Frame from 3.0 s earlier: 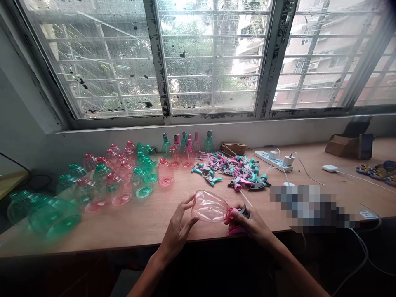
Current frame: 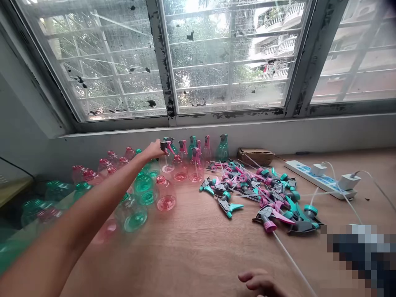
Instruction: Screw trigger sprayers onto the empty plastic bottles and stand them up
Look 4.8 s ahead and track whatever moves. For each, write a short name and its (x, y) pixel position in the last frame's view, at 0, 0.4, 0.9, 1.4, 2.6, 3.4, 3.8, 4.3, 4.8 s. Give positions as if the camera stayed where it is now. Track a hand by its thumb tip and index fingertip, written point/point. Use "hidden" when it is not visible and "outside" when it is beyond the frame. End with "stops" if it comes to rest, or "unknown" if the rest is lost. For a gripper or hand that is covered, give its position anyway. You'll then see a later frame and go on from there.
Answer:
clear green plastic bottle: hidden hidden hidden (148, 158) (196, 296) outside (216, 279) (220, 286) (226, 295)
teal and grey trigger sprayer: (300, 216) (300, 216) (300, 216) (300, 216) (346, 234) (266, 270) (266, 264) (265, 264) (268, 264)
left hand: (167, 151)/(165, 148) (169, 153)/(167, 150) (157, 153)/(155, 149) (150, 155)/(141, 149) outside/(202, 265) outside/(201, 263) (198, 276)/(198, 241) (202, 294)/(203, 249) outside/(205, 249)

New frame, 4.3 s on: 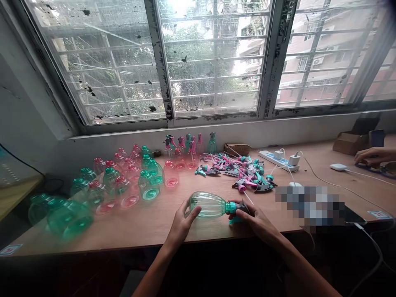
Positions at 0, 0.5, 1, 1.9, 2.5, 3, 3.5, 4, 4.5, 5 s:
left hand: (200, 205)/(200, 193) (210, 222)/(200, 192) (210, 219)/(202, 193) (211, 220)/(199, 191) (212, 223)/(200, 192) (211, 222)/(200, 192) (211, 221)/(200, 192) (210, 218)/(201, 192) (209, 216)/(203, 192) (210, 220)/(201, 194)

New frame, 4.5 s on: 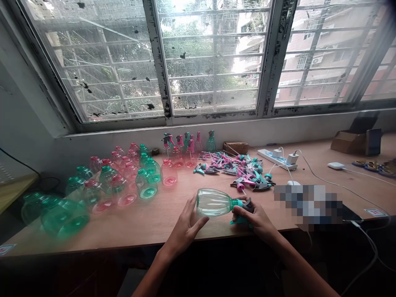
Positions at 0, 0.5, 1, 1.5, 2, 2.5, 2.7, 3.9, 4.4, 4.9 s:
left hand: (207, 215)/(201, 191) (208, 219)/(199, 192) (208, 218)/(200, 192) (209, 219)/(201, 193) (207, 218)/(200, 192) (208, 217)/(201, 193) (206, 217)/(199, 191) (208, 221)/(196, 191) stops

